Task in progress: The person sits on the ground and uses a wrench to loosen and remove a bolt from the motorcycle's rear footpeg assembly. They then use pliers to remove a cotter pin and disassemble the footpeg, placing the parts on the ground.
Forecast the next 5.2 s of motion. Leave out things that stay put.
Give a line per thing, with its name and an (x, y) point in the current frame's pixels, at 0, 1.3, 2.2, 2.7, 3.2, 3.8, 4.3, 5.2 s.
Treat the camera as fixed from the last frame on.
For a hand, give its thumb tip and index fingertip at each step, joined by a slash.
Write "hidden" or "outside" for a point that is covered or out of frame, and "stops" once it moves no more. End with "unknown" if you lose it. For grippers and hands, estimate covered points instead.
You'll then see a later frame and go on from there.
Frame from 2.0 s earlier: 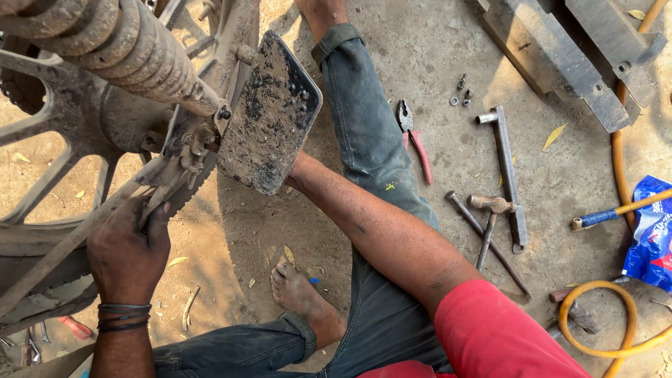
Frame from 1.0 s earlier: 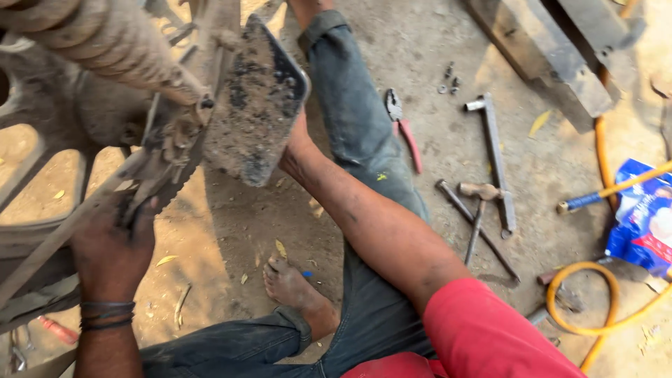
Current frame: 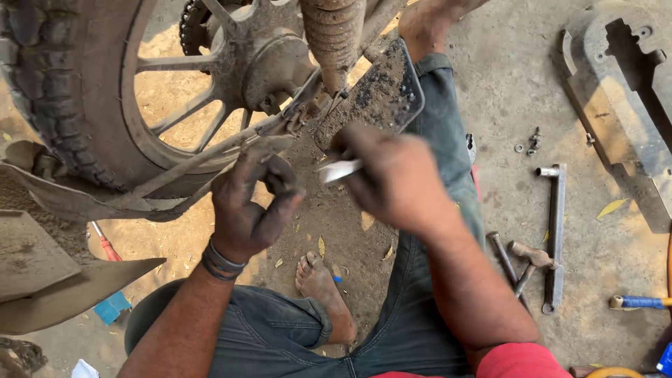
silver ring wrench: (352, 167) (371, 98) (366, 72) (354, 78) (342, 85) (357, 74) (376, 111) (307, 104)
forked metal mudguard stay: (226, 155) (268, 143) (276, 122) (276, 116) (275, 128) (268, 121) (260, 129) (266, 118)
left hand: (301, 187)/(287, 147) (309, 110)/(308, 101) (319, 101)/(311, 97) (317, 112)/(303, 106) (335, 103)/(312, 90) (314, 93)/(309, 93) (295, 101)/(286, 90) (279, 127)/(272, 112)
right hand: (348, 161)/(351, 148) (350, 93)/(348, 100) (349, 66)/(339, 86) (308, 154)/(308, 134) (321, 78)/(330, 86) (328, 93)/(341, 92) (339, 106)/(337, 101) (311, 109)/(315, 109)

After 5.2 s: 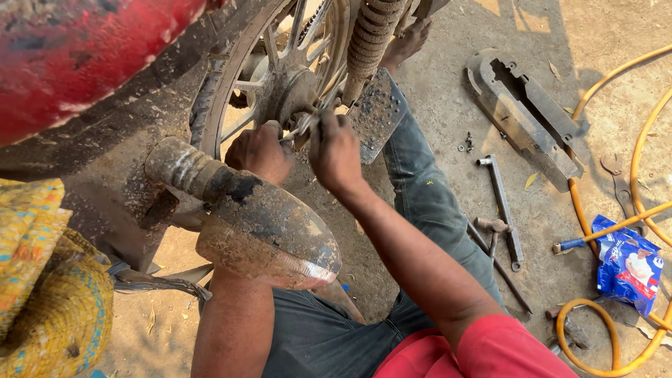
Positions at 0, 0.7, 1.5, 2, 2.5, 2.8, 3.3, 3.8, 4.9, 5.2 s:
silver ring wrench: (313, 124) (358, 128) (309, 177) (354, 95) (311, 176) (326, 162) (307, 174) (337, 118) (309, 172) (322, 161)
right hand: (318, 127)/(319, 128) (328, 116)/(329, 127) (305, 167)/(310, 151) (326, 99)/(323, 111) (306, 164)/(310, 152) (305, 147)/(320, 150) (314, 172)/(312, 158) (312, 126)/(318, 128) (310, 163)/(310, 149) (307, 148)/(320, 145)

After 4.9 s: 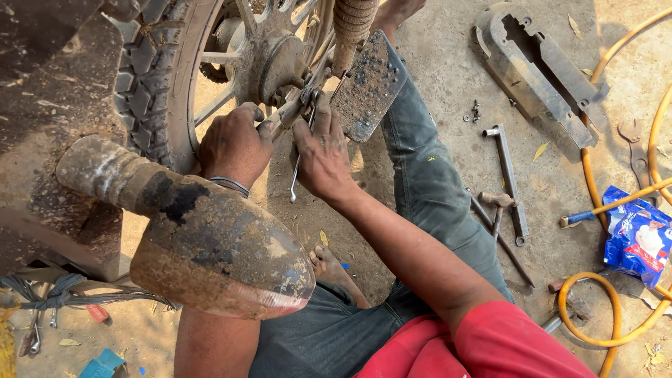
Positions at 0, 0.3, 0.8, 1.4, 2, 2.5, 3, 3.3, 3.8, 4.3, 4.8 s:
silver ring wrench: (300, 151) (314, 139) (307, 156) (283, 153) (344, 70) (311, 147) (299, 153) (311, 145) (297, 154) (323, 133) (304, 153)
right hand: (302, 141)/(300, 126) (297, 125)/(312, 122) (298, 146)/(307, 134) (297, 131)/(300, 118) (302, 88)/(309, 97) (304, 138)/(308, 124) (306, 140)/(304, 128) (302, 132)/(314, 130) (301, 137)/(303, 130) (302, 122)/(315, 121) (303, 143)/(303, 123)

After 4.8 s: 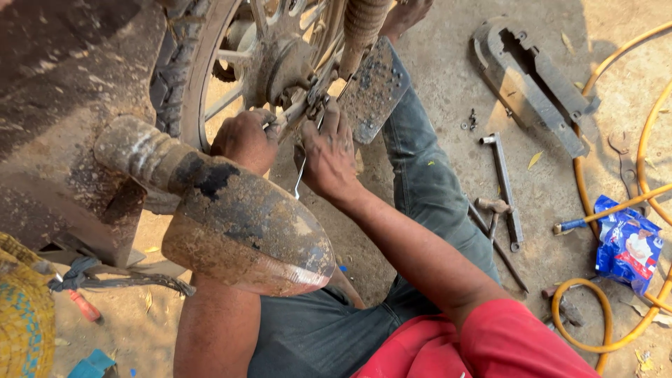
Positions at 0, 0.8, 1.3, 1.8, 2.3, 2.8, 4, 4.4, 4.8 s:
silver ring wrench: (307, 154) (310, 154) (290, 149) (343, 115) (312, 156) (296, 152) (326, 145) (304, 148) (349, 132)
right hand: (306, 144)/(307, 124) (303, 141)/(311, 134) (305, 126)/(310, 114) (310, 103)/(324, 112) (313, 145)/(315, 138) (314, 127)/(309, 130) (309, 134)/(324, 136) (309, 130)/(312, 131) (329, 110)/(340, 116)

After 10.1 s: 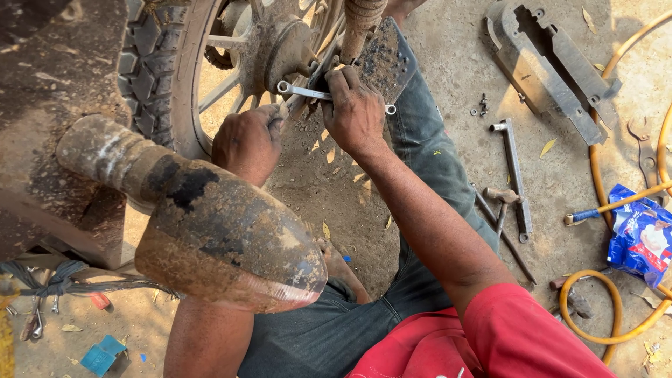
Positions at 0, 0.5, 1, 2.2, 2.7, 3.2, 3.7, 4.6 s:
silver ring wrench: (330, 97) (330, 99) (329, 101) (405, 109) (480, 116) (473, 100) (464, 103) (462, 102)
forked metal mudguard stay: (276, 113) (276, 115) (276, 114) (252, 207) (236, 217) (228, 208) (244, 212) (230, 224)
left hand: (279, 124)/(275, 114) (279, 122)/(275, 117) (280, 122)/(276, 117) (260, 210)/(255, 211) (242, 216)/(234, 227) (234, 214)/(221, 205) (254, 212)/(236, 196) (220, 225)/(214, 227)
right hand: (324, 95)/(332, 75) (324, 97)/(332, 74) (324, 96)/(331, 75) (409, 95)/(420, 92) (460, 110)/(464, 112) (463, 90)/(461, 97) (457, 95)/(454, 104) (452, 95)/(452, 101)

